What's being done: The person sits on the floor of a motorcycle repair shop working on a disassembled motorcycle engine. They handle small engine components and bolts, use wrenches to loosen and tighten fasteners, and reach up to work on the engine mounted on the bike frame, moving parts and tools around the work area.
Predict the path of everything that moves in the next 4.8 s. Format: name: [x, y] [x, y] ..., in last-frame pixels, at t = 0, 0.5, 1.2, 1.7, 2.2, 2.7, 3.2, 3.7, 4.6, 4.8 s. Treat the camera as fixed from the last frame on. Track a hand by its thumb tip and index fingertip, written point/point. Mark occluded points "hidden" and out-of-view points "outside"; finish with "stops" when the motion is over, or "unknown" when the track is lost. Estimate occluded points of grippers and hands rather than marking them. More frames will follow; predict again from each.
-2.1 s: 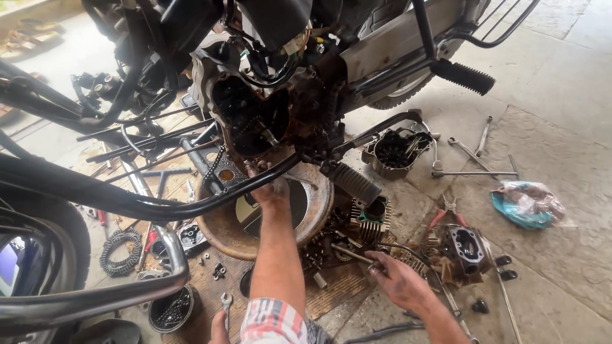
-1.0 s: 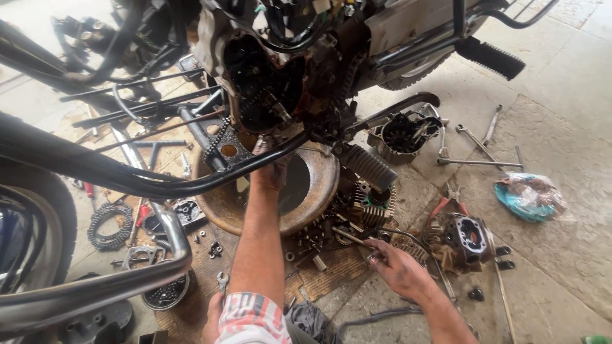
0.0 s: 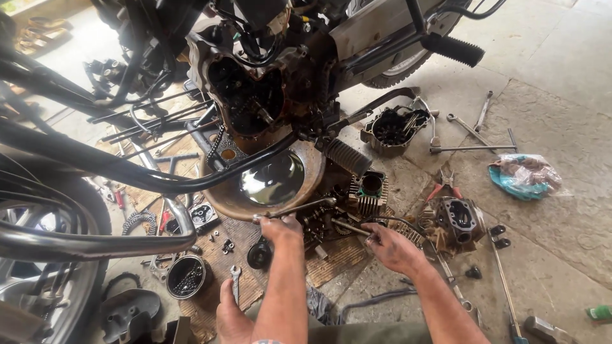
long ring spanner: [296, 208] [266, 201] [300, 188] [303, 177] [305, 166] [307, 155] [293, 150] [303, 144] [297, 148] [298, 153]
left hand: [260, 219]/[268, 209] [228, 203]/[236, 194] [259, 177]/[269, 176] [264, 139]/[268, 136] [264, 134]/[269, 132] [264, 140]/[268, 139] [267, 131]/[264, 126] [262, 137]/[264, 131] [263, 137]/[268, 134] [263, 135]/[265, 130]

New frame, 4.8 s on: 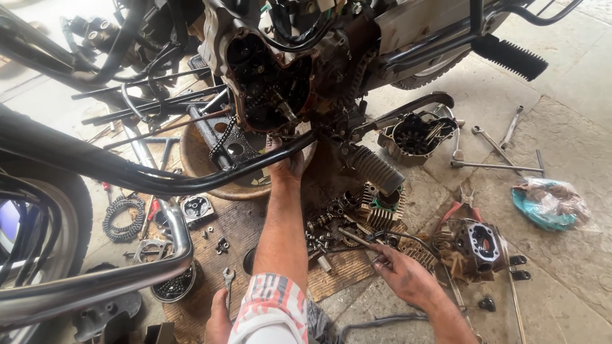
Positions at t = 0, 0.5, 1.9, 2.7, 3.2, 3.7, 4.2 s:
long ring spanner: [311, 154] [313, 167] hidden [317, 164] [310, 176] [303, 188] [323, 285]
left hand: [275, 131]/[277, 125] [271, 135]/[278, 134] [277, 130]/[278, 124] [274, 132]/[281, 131] [274, 130]/[276, 124] [260, 155]/[266, 147] [287, 245]/[289, 245]

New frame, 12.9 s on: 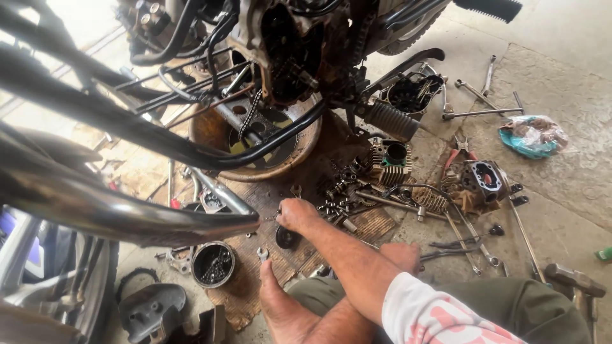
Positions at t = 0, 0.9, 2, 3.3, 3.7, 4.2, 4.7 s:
right hand: [279, 218]/[282, 211] [302, 193]/[302, 192] [328, 172]/[331, 173] [393, 178]/[390, 170] stops

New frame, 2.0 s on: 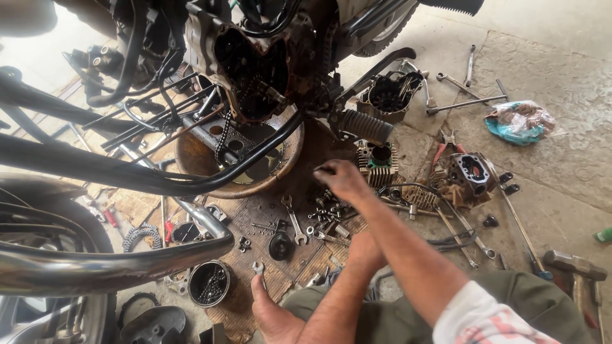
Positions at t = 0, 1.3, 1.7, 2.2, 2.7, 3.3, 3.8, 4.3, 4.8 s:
left hand: [391, 246]/[385, 240] [241, 81]/[240, 83] [241, 81]/[231, 75] [236, 79]/[223, 72] [246, 85]/[243, 96] [251, 75]/[242, 84] [265, 72]/[257, 79] [276, 95]/[280, 90] [290, 112]/[288, 84]
right hand: [316, 175]/[321, 175] [382, 175]/[380, 167] [380, 177]/[379, 167] stops

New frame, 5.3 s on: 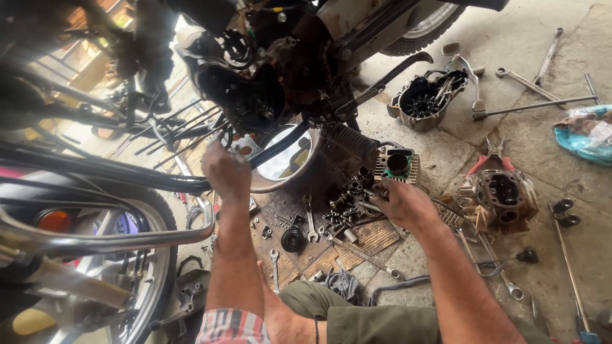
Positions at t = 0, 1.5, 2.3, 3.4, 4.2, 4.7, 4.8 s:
small metal sprocket: hidden hidden [276, 85] [349, 167] [271, 195] [298, 212] [293, 206]
left hand: [230, 153]/[214, 140] [245, 115]/[242, 117] [278, 86]/[268, 79] [349, 165]/[344, 161] [274, 194]/[272, 188] [303, 210]/[298, 204] [300, 203]/[293, 195]
right hand: [371, 200]/[379, 192] [371, 206]/[378, 192] [373, 204]/[381, 191] [388, 195]/[396, 187] [383, 200]/[392, 189] stops

